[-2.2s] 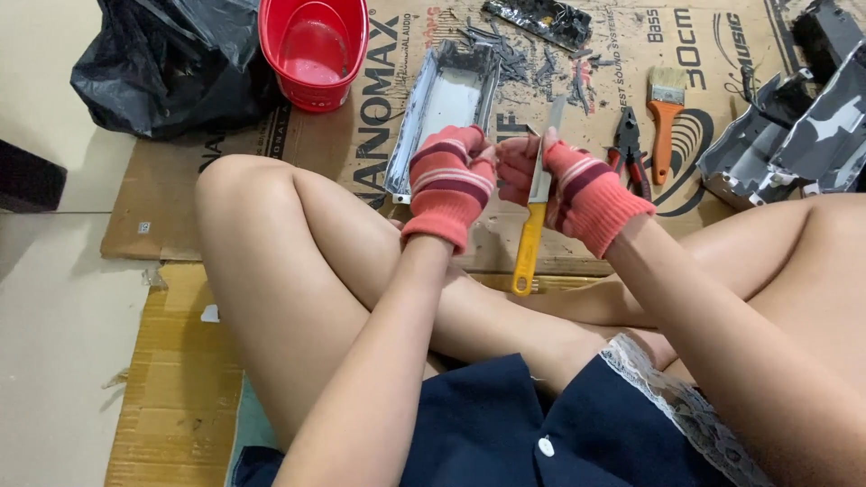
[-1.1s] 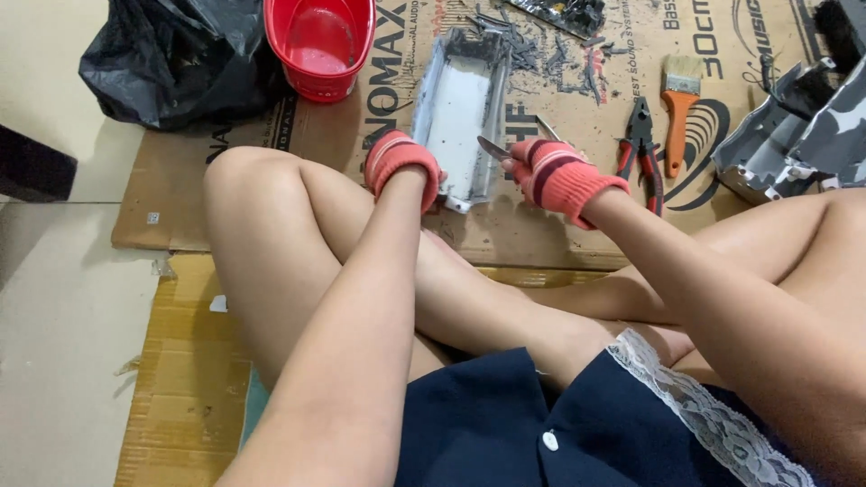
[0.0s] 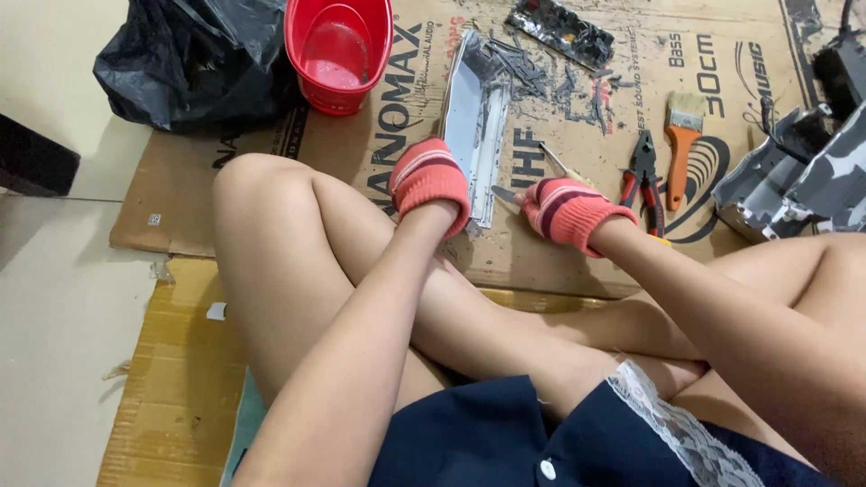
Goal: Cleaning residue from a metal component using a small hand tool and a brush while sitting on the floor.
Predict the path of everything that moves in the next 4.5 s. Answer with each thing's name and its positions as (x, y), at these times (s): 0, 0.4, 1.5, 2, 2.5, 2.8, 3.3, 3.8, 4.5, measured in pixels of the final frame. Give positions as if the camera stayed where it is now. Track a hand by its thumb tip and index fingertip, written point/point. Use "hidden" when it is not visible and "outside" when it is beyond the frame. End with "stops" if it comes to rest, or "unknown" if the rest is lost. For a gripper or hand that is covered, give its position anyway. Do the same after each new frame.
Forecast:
yellow-handled knife: (521, 203) (517, 200) (518, 199) (516, 199) (521, 193) (517, 204) (515, 209) (516, 206) (514, 219)
right hand: (526, 207)/(532, 217) (525, 211)/(532, 221) (529, 213)/(536, 222) (527, 215)/(535, 222) (525, 209)/(532, 219) (528, 219)/(537, 235) (534, 219)/(542, 234) (522, 216)/(532, 233) (523, 225)/(530, 243)

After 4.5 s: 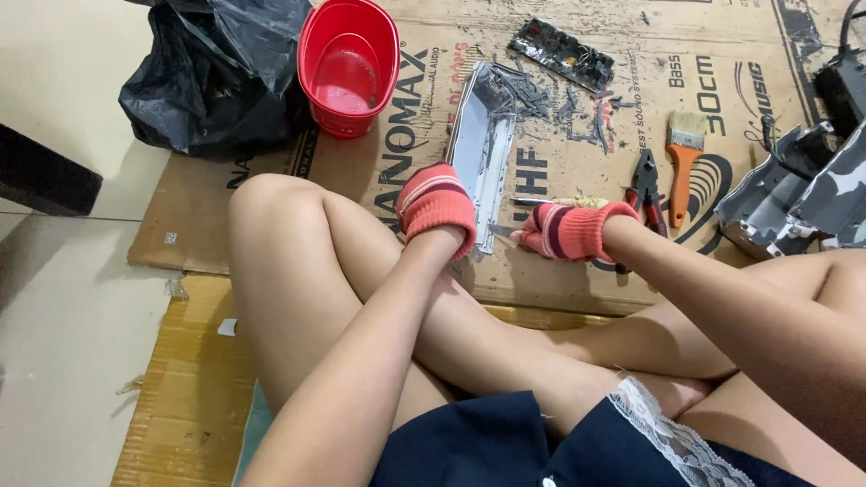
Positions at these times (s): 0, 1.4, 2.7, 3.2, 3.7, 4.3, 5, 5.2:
long gray metal casing: hidden (481, 149) (464, 132) (458, 101) (475, 100) (466, 113) (464, 133) (473, 134)
yellow-handled knife: (514, 235) (510, 251) (676, 245) stops
orange-handled paintbrush: (683, 162) (683, 162) (689, 113) (494, 194) (521, 123) (564, 75) (508, 201) (494, 227)
right hand: (527, 240)/(535, 257) (525, 248)/(527, 256) (681, 138)/(709, 120) (518, 219)/(500, 202) (532, 159)/(528, 149) (526, 111)/(516, 108) (548, 219)/(528, 190) (541, 232)/(508, 208)

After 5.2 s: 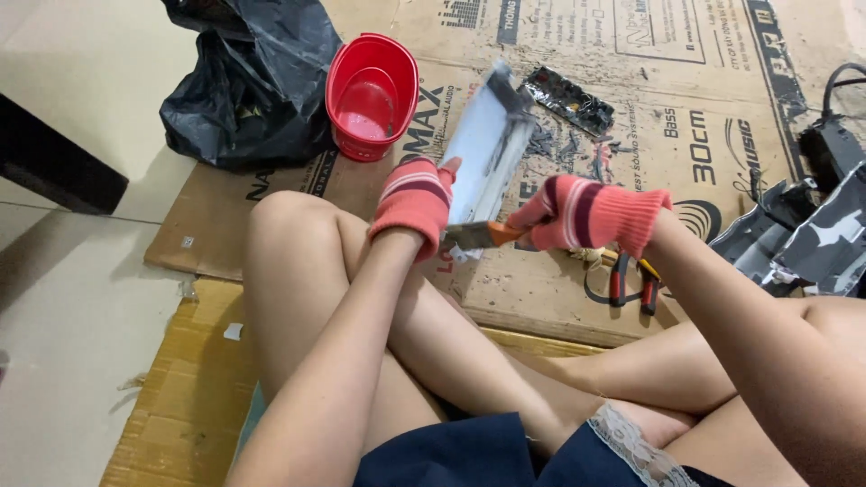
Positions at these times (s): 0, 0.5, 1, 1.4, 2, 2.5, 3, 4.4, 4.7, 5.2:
long gray metal casing: (484, 154) (501, 163) (490, 178) (488, 190) (461, 184) (463, 184) (477, 163) (500, 179) (487, 176) (486, 176)
yellow-handled knife: (647, 268) (647, 268) (647, 268) (647, 268) (647, 268) (647, 268) (647, 268) (647, 268) (575, 251) (566, 250)
orange-handled paintbrush: (498, 234) (556, 127) (497, 224) (495, 199) (550, 141) (504, 146) (526, 201) (665, 200) (672, 214) (672, 214)
left hand: (467, 166)/(437, 189) (474, 175)/(443, 190) (485, 171)/(437, 191) (481, 179)/(432, 188) (489, 195)/(440, 200) (500, 196)/(452, 199) (505, 199)/(458, 198) (504, 213)/(464, 209) (500, 216)/(461, 212) (496, 216)/(459, 211)
right hand: (540, 243)/(512, 221) (562, 167)/(549, 148) (544, 233)/(510, 219) (523, 219)/(503, 198) (537, 148)/(535, 139) (500, 184)/(491, 174) (549, 230)/(528, 218) (653, 249)/(658, 226) (591, 254)/(586, 253) (565, 257)/(565, 265)

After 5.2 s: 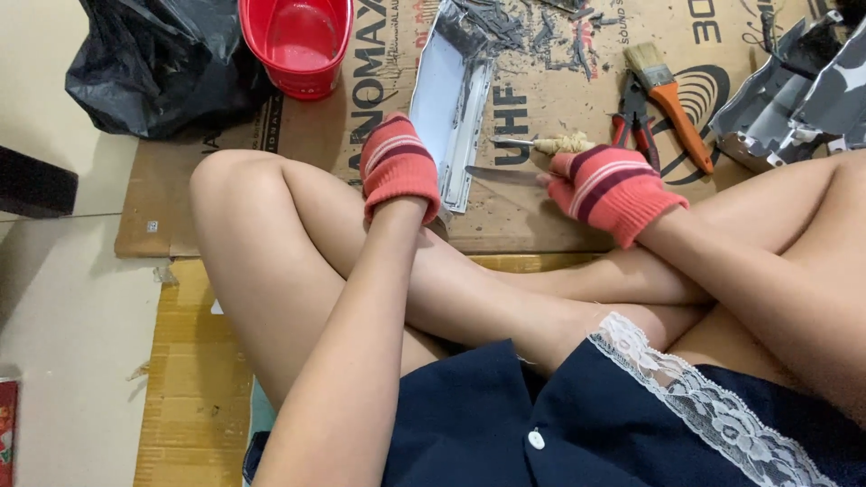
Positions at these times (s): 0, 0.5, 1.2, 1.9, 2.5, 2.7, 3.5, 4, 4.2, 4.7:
long gray metal casing: (451, 106) (452, 109) (454, 107) (454, 110) (469, 105) (470, 107) (472, 111) stops
yellow-handled knife: (539, 180) (532, 188) (539, 186) (524, 195) (514, 201) (516, 207) (522, 214) stops
right hand: (550, 183)/(552, 191) (539, 189)/(551, 186) (552, 189)/(561, 190) (540, 193)/(546, 202) (531, 194)/(547, 204) (534, 201)/(543, 206) (538, 206)/(536, 216) stops

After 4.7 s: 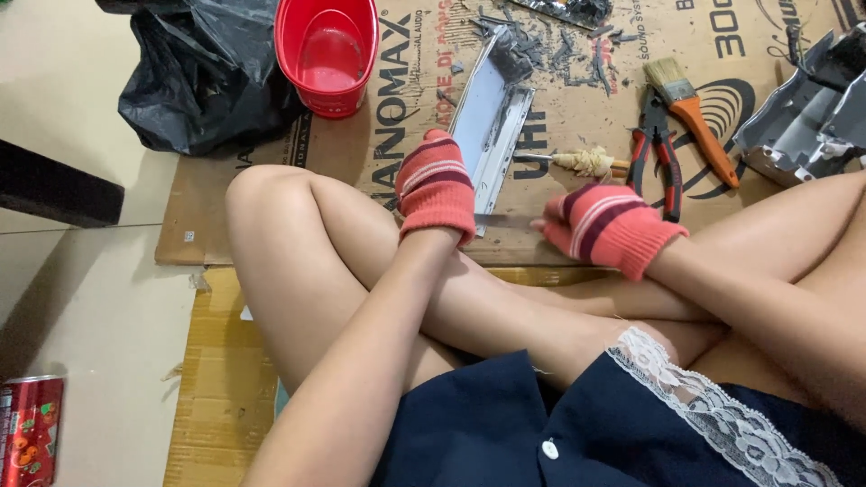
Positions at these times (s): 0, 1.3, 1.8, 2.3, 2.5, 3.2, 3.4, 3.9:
long gray metal casing: (491, 126) (491, 128) (496, 122) (499, 112) (503, 118) (509, 112) stops
yellow-handled knife: (533, 223) (537, 223) (539, 216) (593, 132) (563, 125) (562, 120) (561, 128) (557, 137)
left hand: (486, 169)/(458, 164) (481, 167)/(456, 160) (479, 164)/(455, 157) (465, 152)/(443, 147) (463, 154)/(443, 149) (462, 146)/(443, 141) stops
right hand: (554, 215)/(558, 227) (551, 223)/(560, 228) (555, 217)/(561, 220) (595, 138)/(602, 145) (575, 122)/(597, 140) (571, 126)/(589, 147) (573, 134)/(582, 150) (569, 143)/(575, 163)

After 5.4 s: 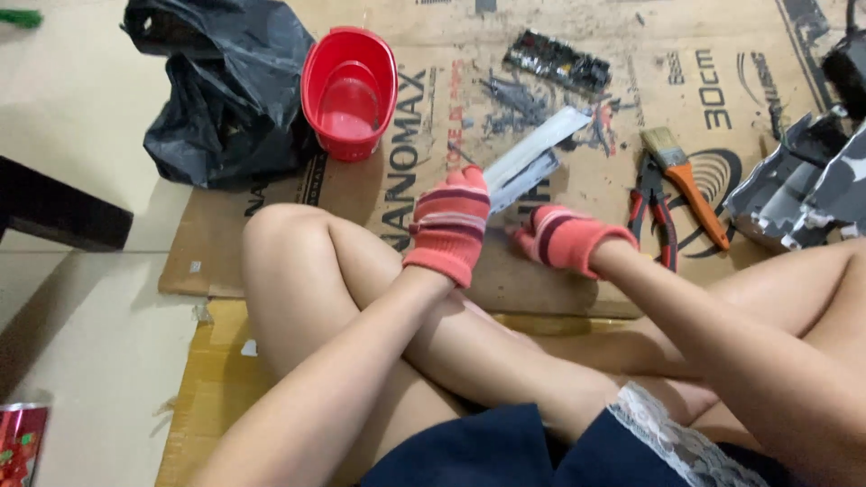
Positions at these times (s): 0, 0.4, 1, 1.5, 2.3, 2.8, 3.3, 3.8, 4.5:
long gray metal casing: (525, 162) (484, 173) (494, 168) (484, 161) (507, 166) (508, 160) (509, 161) (514, 165) (516, 161)
yellow-handled knife: (511, 233) (576, 185) (548, 171) (495, 209) (544, 178) (525, 196) (522, 194) (518, 206) (519, 201)
left hand: (474, 190)/(461, 184) (447, 179)/(436, 175) (444, 183)/(434, 181) (438, 188)/(429, 185) (450, 192)/(443, 190) (450, 191)/(445, 190) (451, 191)/(447, 191) (459, 191)/(455, 191) (460, 186)/(458, 188)
right hand: (516, 238)/(536, 250) (590, 194)/(584, 187) (553, 182)/(568, 188) (505, 214)/(513, 220) (547, 181)/(565, 209) (535, 214)/(542, 220) (532, 203)/(540, 216) (517, 205)/(544, 238) (525, 207)/(545, 222)

